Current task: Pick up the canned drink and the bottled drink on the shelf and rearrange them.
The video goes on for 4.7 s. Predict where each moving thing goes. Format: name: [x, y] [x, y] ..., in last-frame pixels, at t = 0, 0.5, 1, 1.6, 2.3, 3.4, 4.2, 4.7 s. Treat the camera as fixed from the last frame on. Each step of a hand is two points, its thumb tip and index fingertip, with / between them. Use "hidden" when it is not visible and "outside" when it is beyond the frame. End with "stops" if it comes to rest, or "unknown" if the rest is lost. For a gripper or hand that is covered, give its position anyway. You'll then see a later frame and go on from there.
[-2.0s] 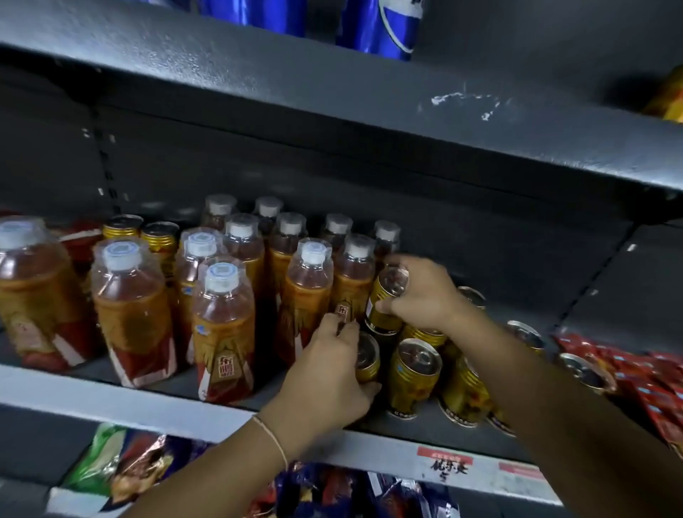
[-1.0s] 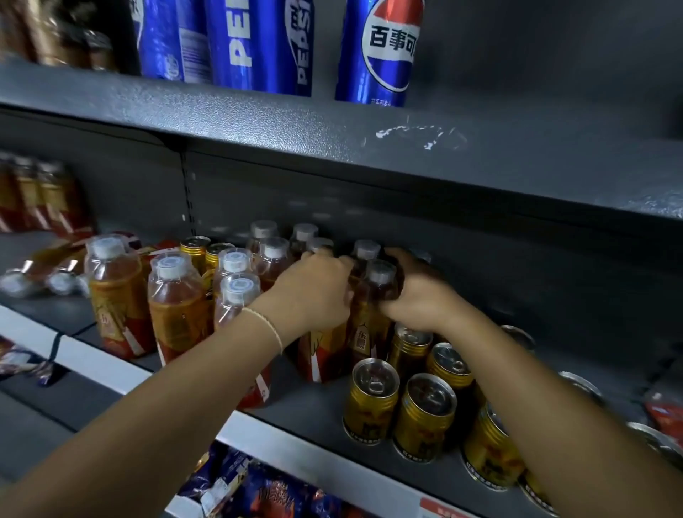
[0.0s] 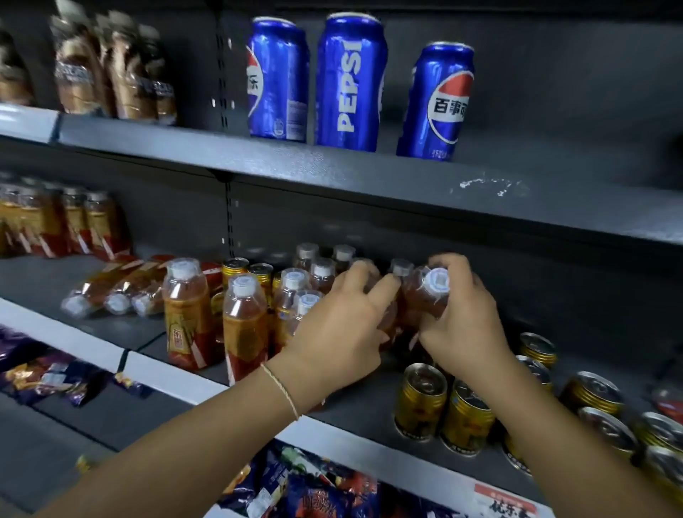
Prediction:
amber energy drink bottle: [376, 310] [242, 406] outside outside outside outside outside outside
amber energy drink bottle: [426, 307] [334, 380] [26, 454] outside outside [49, 226] outside outside
left hand: [381, 332]/[396, 277] [262, 415]/[266, 324] outside outside outside [22, 220]/[26, 191] outside outside
right hand: [418, 317]/[429, 260] [317, 380]/[335, 275] [0, 413]/[22, 354] outside outside [35, 209]/[61, 196] outside outside

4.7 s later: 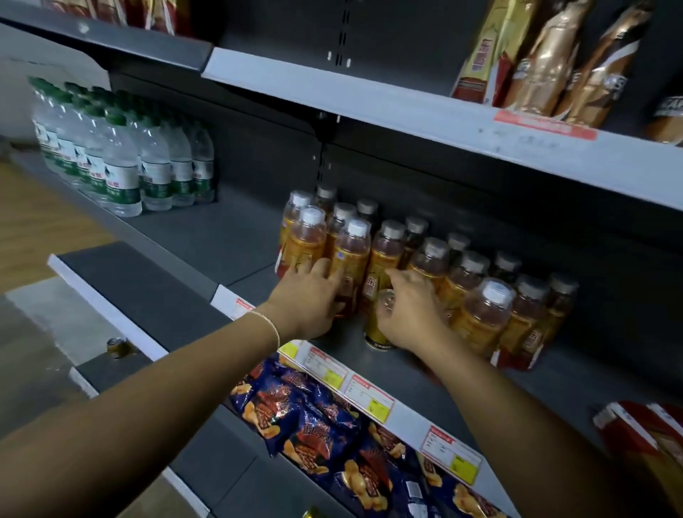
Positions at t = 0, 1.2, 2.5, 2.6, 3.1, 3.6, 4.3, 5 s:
gold drink can: hidden [464, 365] hidden hidden hidden hidden outside outside
gold drink can: [381, 320] [536, 413] hidden hidden hidden hidden outside outside
left hand: [341, 303]/[343, 261] [455, 402]/[477, 353] unknown
right hand: [379, 303]/[388, 272] [526, 431]/[538, 371] unknown

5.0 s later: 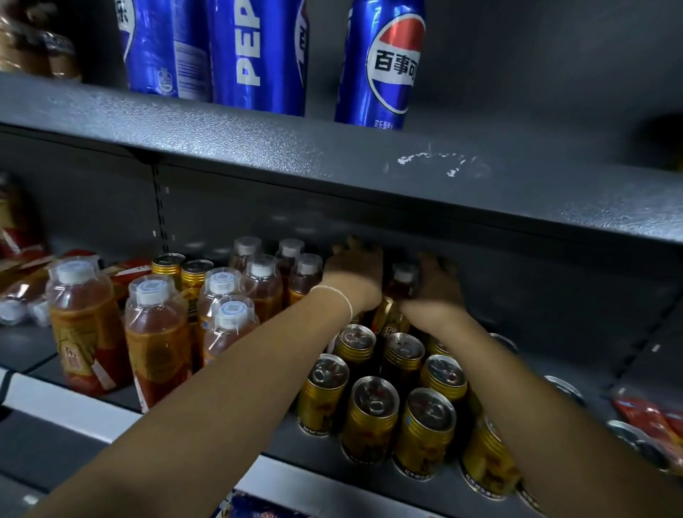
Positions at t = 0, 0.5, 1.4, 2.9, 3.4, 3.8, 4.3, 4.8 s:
amber energy drink bottle: [363, 304] [367, 298] [375, 285] outside outside outside outside outside
amber energy drink bottle: [395, 301] [394, 298] [413, 293] outside outside outside outside outside
left hand: [366, 288]/[370, 252] [372, 305]/[382, 268] [364, 301]/[386, 250] outside outside outside outside outside
right hand: [392, 291]/[408, 257] [388, 303]/[399, 258] [406, 313]/[418, 282] outside outside outside outside outside

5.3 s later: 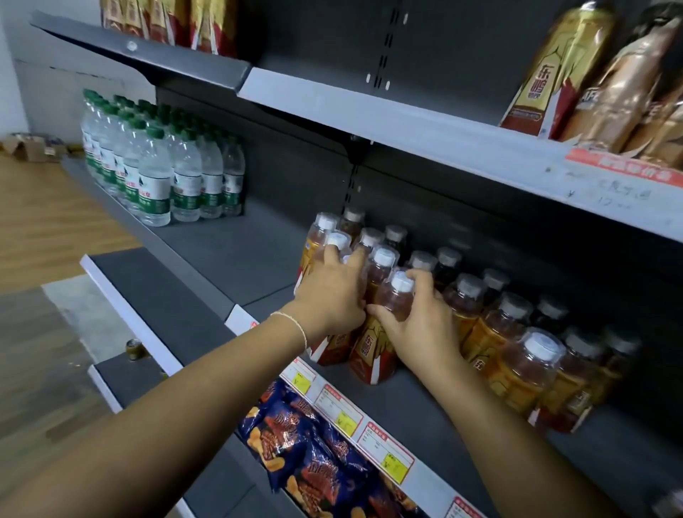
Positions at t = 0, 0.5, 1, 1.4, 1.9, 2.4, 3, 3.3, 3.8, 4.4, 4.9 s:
amber energy drink bottle: [336, 326] [397, 330] stops
amber energy drink bottle: [382, 329] [460, 317] stops
amber energy drink bottle: outside outside outside outside outside outside outside outside [484, 438] [440, 377] [434, 371]
amber energy drink bottle: hidden hidden hidden hidden hidden hidden hidden outside [573, 481] [484, 427] [468, 405]
left hand: [360, 305]/[361, 252] [443, 287]/[430, 260] outside outside unknown
right hand: [369, 307]/[404, 277] [457, 308]/[457, 275] outside outside unknown

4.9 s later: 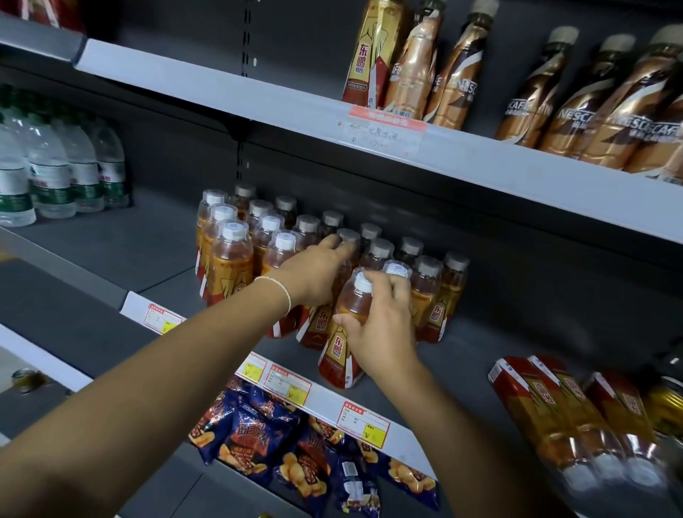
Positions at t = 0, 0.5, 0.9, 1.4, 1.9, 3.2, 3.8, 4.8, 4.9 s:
amber energy drink bottle: [320, 310] [334, 294] stops
amber energy drink bottle: outside outside outside outside outside outside outside [314, 326] [308, 324]
amber energy drink bottle: outside outside outside outside outside outside [669, 459] [402, 349] [397, 348]
left hand: [327, 290]/[352, 236] [344, 291]/[345, 233] [473, 324]/[486, 259] outside outside outside outside [326, 285]/[325, 237] [320, 289]/[322, 240]
right hand: [339, 316]/[363, 275] [364, 308]/[377, 269] [521, 345]/[516, 327] outside outside outside outside [401, 327]/[422, 293] [393, 324]/[414, 291]

